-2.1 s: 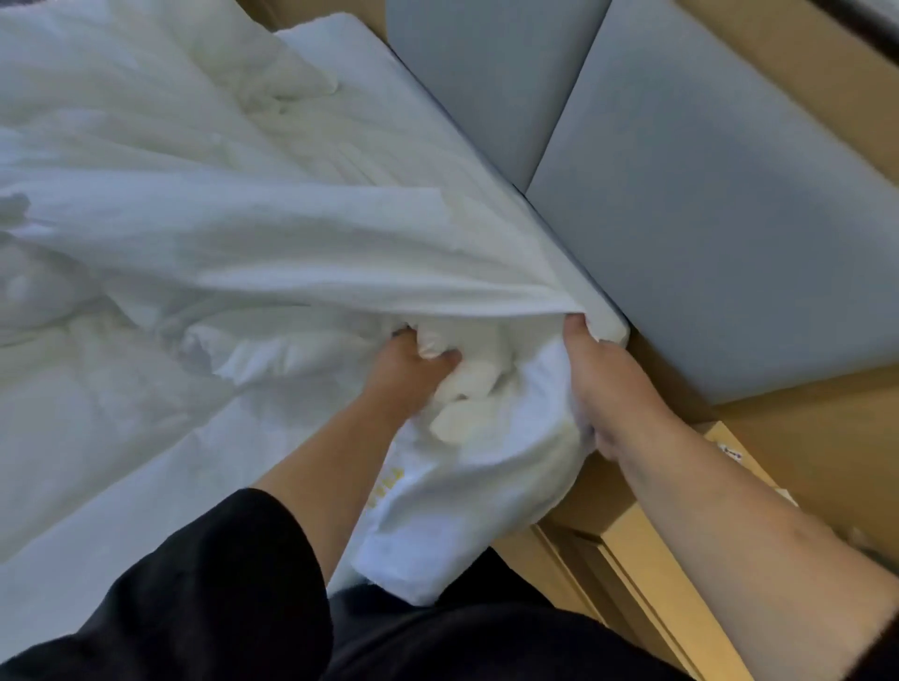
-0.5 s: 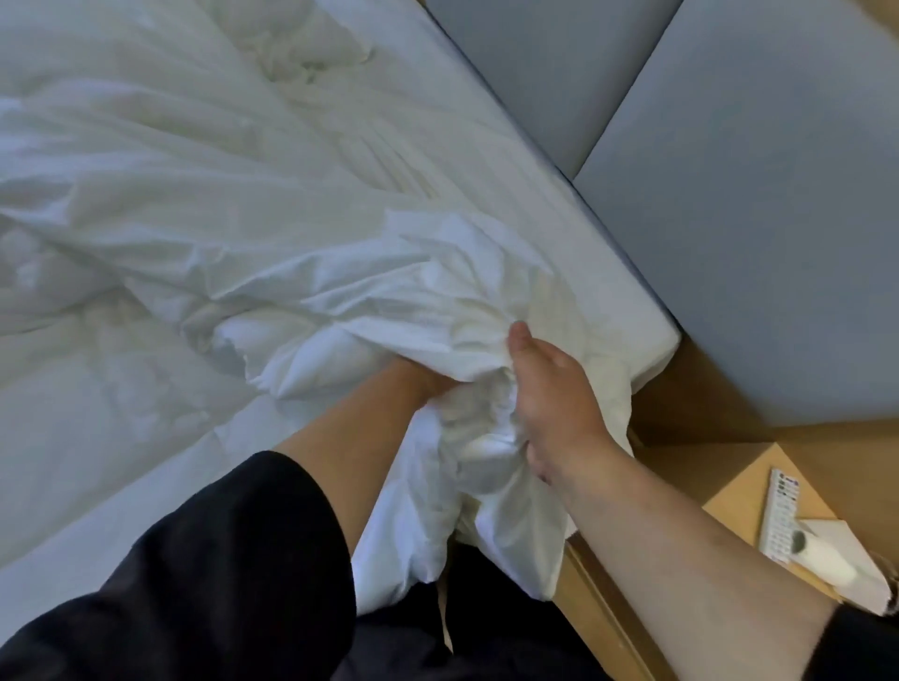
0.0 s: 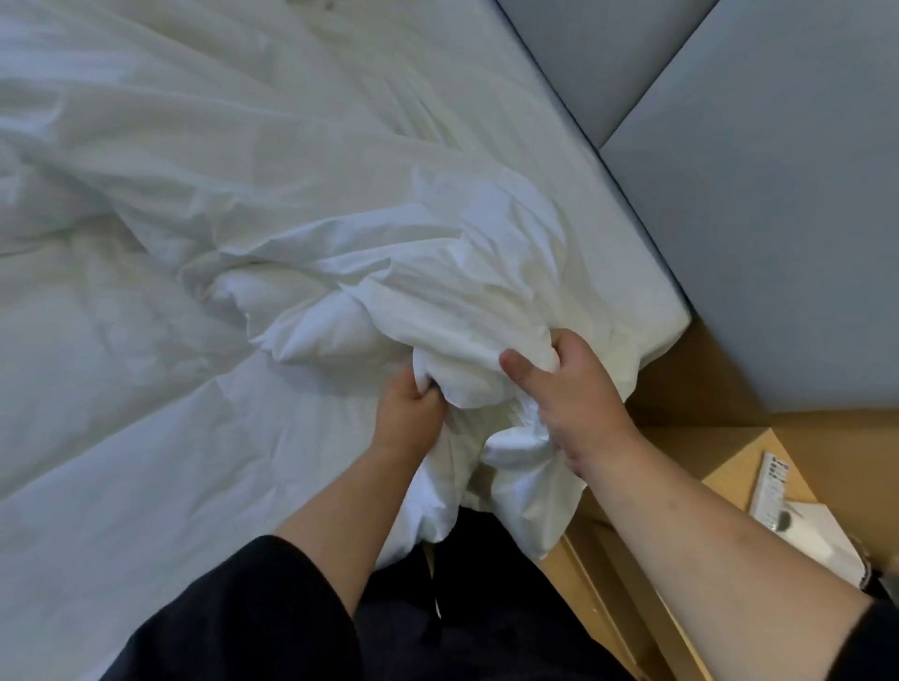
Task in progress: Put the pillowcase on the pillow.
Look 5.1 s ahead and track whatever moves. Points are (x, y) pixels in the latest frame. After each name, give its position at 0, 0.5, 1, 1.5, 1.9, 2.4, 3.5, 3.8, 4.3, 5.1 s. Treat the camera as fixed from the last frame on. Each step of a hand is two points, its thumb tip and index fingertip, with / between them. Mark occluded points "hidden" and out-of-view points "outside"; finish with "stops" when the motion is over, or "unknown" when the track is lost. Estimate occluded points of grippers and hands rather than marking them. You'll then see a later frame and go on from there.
white duvet cover: (351, 253) (365, 244) (464, 231) (479, 263) (500, 191) (365, 214) (476, 36) (466, 36) (401, 40) (343, 127)
white quilted duvet: (155, 421) (103, 413) outside stops
left hand: (445, 379)/(450, 360) (409, 464)/(425, 462) (597, 402)/(553, 411) (563, 433)/(542, 363) (531, 348)/(526, 353) (477, 464)/(542, 406) (701, 165)/(611, 160) (590, 243)/(554, 238) (479, 149)/(489, 154) (545, 221)/(576, 258)
right hand: (495, 346)/(514, 344) (406, 464)/(404, 465) (585, 391)/(570, 408) (541, 403)/(530, 404) (563, 315)/(613, 334) (686, 256)/(663, 238) (708, 111)/(617, 178) (681, 162)/(648, 199) (667, 257)/(648, 299) (752, 142)/(724, 152)

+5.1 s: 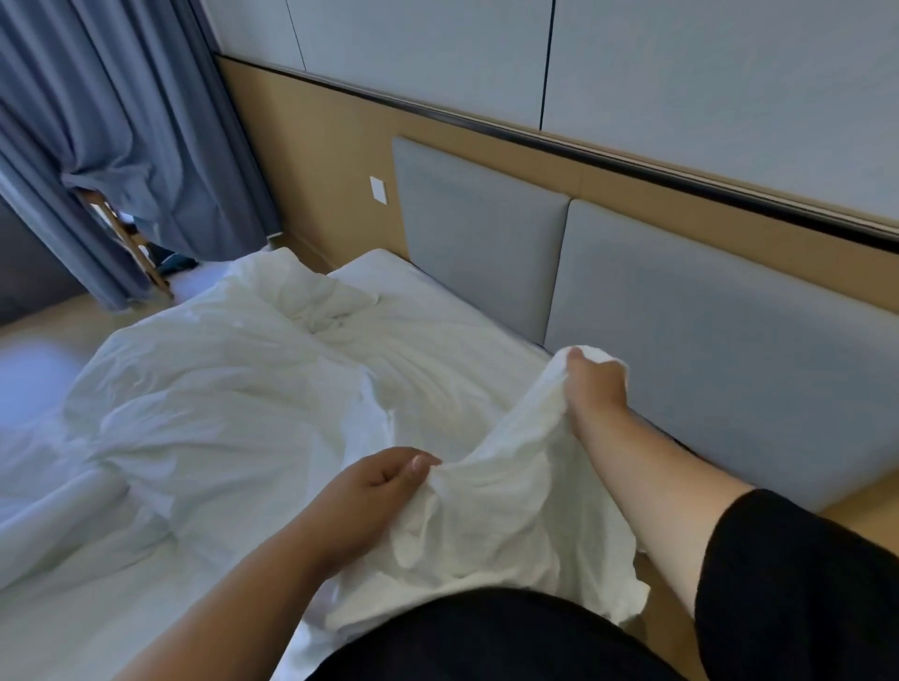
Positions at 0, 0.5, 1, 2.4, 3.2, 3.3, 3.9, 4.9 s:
white duvet cover: (337, 435) (316, 424) (368, 420) (328, 421) (318, 430) (321, 434) (335, 432) (377, 363)
left hand: (426, 457)/(450, 467) (396, 471)/(408, 480) (460, 502)/(445, 498) (423, 430)/(430, 438) (351, 528)/(373, 522) (365, 504)/(362, 519) (421, 491)/(410, 515) (477, 338)/(479, 317)
right hand: (565, 357)/(560, 362) (498, 450)/(491, 472) (461, 534)/(444, 511) (531, 565)/(522, 568) (484, 496)/(468, 509) (501, 496)/(508, 521) (436, 510)/(437, 513) (533, 231)/(519, 248)

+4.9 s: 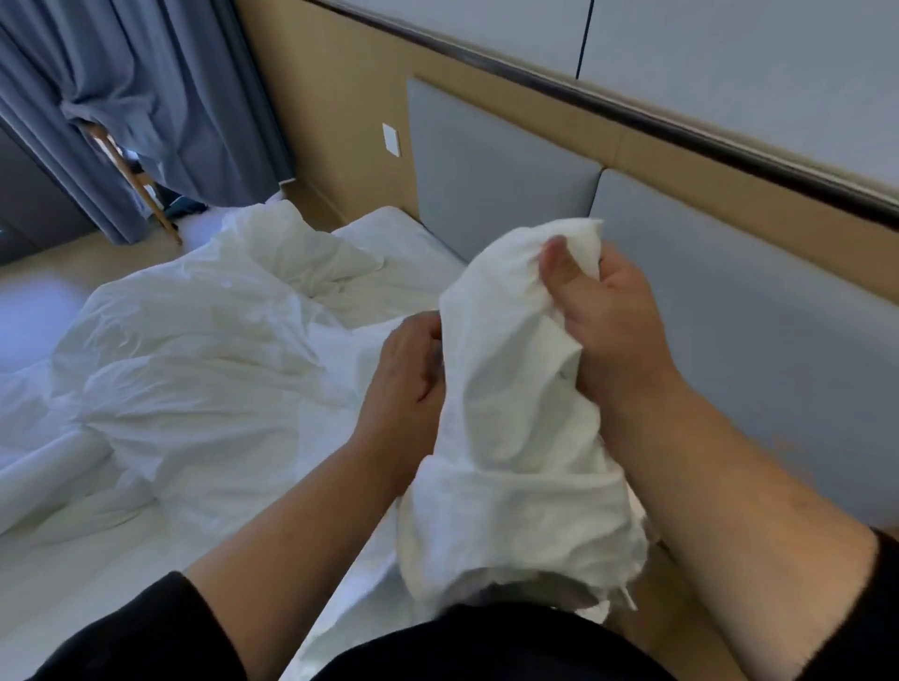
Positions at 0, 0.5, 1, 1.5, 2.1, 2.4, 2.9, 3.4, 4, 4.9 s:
white duvet cover: (330, 386) (313, 393) (299, 374) (283, 382) (280, 384) (266, 380) (258, 390) (269, 392) (261, 381) (263, 382)
left hand: (463, 353)/(466, 329) (429, 370)/(437, 382) (415, 386)/(409, 378) (355, 415)/(366, 434) (413, 444)/(407, 432) (327, 382)/(351, 398) (393, 412)/(385, 448) (406, 429)/(384, 456) (345, 416)/(355, 421) (373, 449)/(385, 441)
right hand: (540, 232)/(520, 252) (508, 348)/(479, 349) (555, 317)/(502, 350) (392, 233)/(365, 233) (438, 446)/(421, 429) (493, 424)/(483, 439) (465, 439)/(447, 448) (412, 459)/(403, 454) (428, 429)/(427, 465) (416, 402)/(398, 422)

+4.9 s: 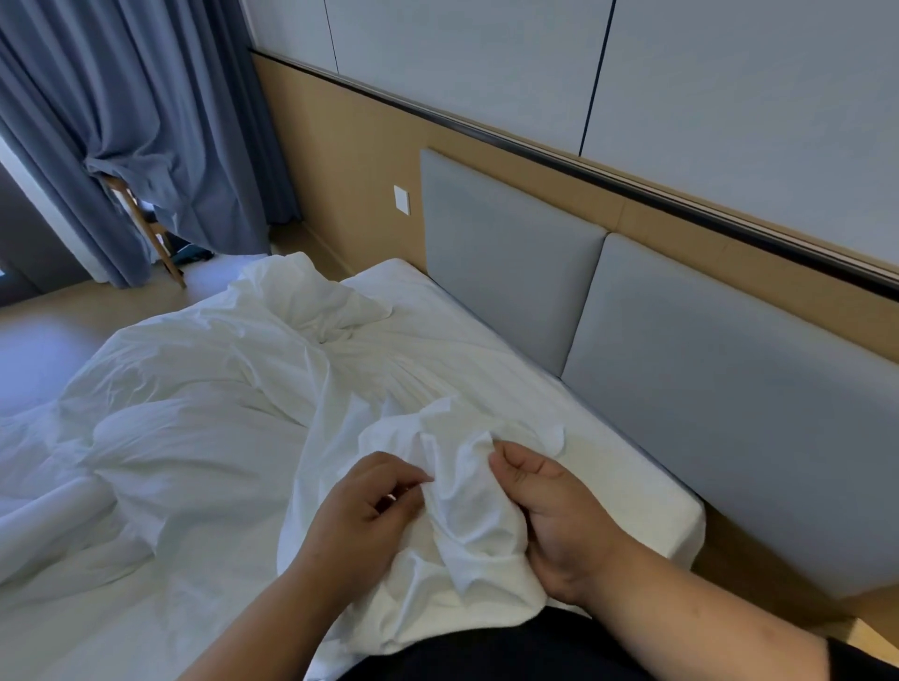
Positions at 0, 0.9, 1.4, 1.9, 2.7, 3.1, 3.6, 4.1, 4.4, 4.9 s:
white duvet cover: (323, 428) (324, 441) (310, 451) (317, 445) (305, 451) (314, 451) (310, 443) (304, 433) (317, 429) (317, 433)
left hand: (418, 495)/(435, 487) (369, 517)/(374, 491) (394, 459)/(396, 479) (394, 472)/(391, 469) (373, 496)/(392, 492) (382, 486)/(377, 533) (433, 467)/(424, 496) (394, 438)/(401, 455) (412, 454)/(407, 485) (393, 454)/(370, 485)
right hand: (476, 449)/(449, 468) (502, 462)/(483, 478) (489, 532)/(483, 565) (499, 421)/(489, 430) (460, 477)/(456, 493) (496, 388)/(506, 410) (464, 440)/(456, 440) (447, 534)/(433, 478) (494, 435)/(477, 472) (476, 368)/(468, 423)

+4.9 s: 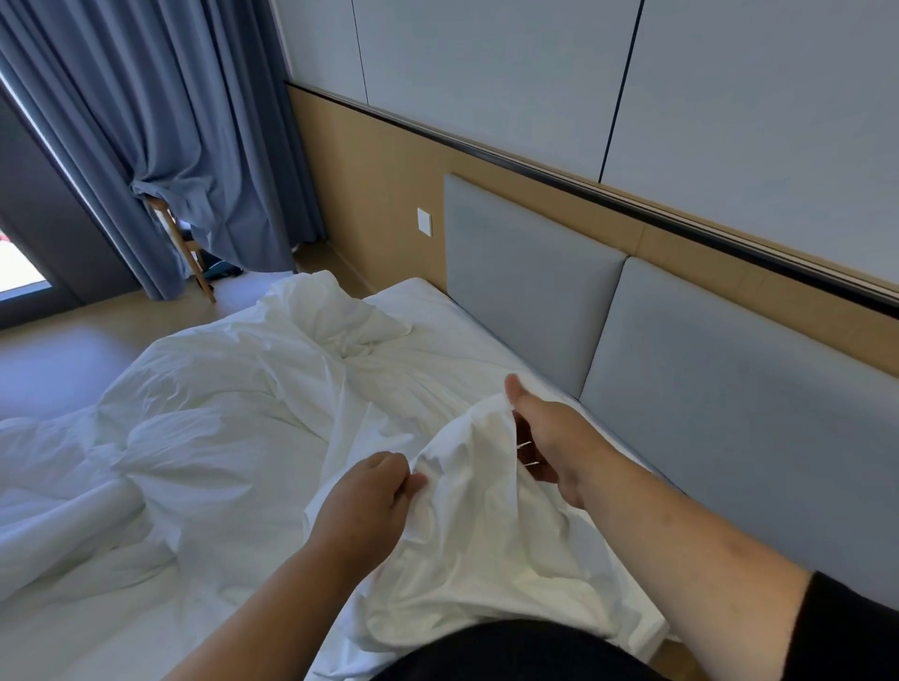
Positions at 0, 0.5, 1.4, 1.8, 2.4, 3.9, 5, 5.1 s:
white duvet cover: (344, 442) (352, 410) (346, 434) (388, 474) (348, 454) (454, 431) (461, 403) (465, 395)
left hand: (415, 465)/(392, 495) (372, 450)/(366, 478) (399, 453)/(406, 473) (399, 437)/(402, 438) (437, 481)/(435, 496) (583, 478)/(576, 485) (521, 409)/(541, 409) (516, 408)/(534, 417)
right hand: (497, 385)/(488, 438) (495, 414)/(485, 425) (472, 499)/(468, 470) (496, 471)/(472, 475) (522, 495)/(526, 552) (570, 433)/(574, 441) (558, 415)/(546, 408) (550, 414)/(540, 405)

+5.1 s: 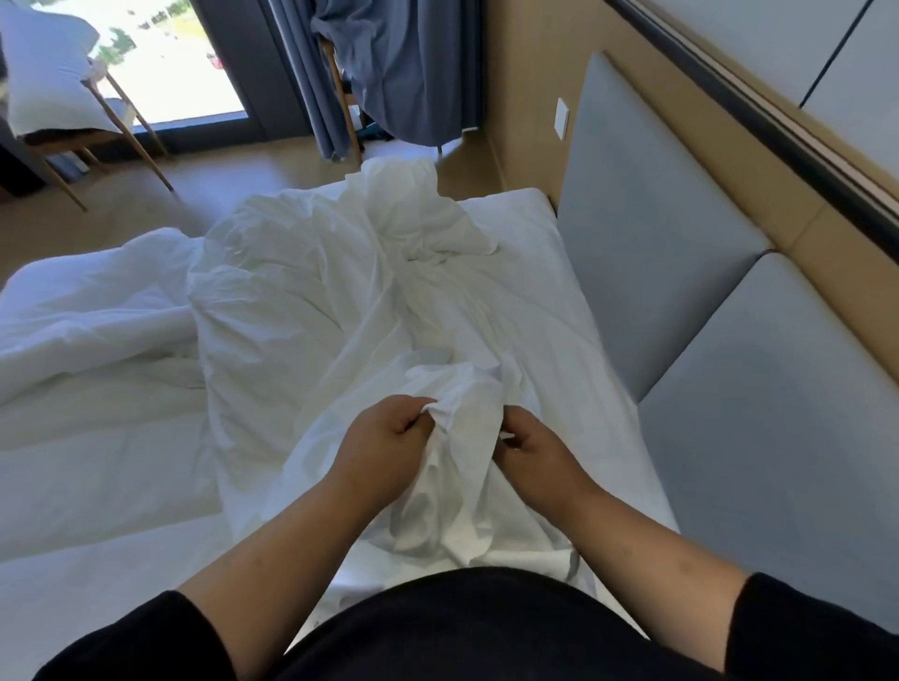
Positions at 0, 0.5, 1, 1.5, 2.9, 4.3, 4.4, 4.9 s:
white duvet cover: (372, 372) (342, 364) (348, 371) (365, 370) (322, 410) (202, 388) (191, 403) (174, 447)
left hand: (428, 411)/(445, 431) (399, 438)/(429, 446) (408, 415)/(393, 445) (363, 409)/(378, 411) (329, 444)/(328, 488) (246, 424)/(244, 444) (262, 458)/(262, 476) (300, 593)/(327, 512)
right hand: (478, 434)/(463, 420) (416, 387)/(429, 400) (455, 410)/(453, 431) (455, 517)/(469, 528) (438, 387)/(438, 414) (340, 581)/(331, 635) (312, 614)/(316, 618) (356, 560)/(343, 577)

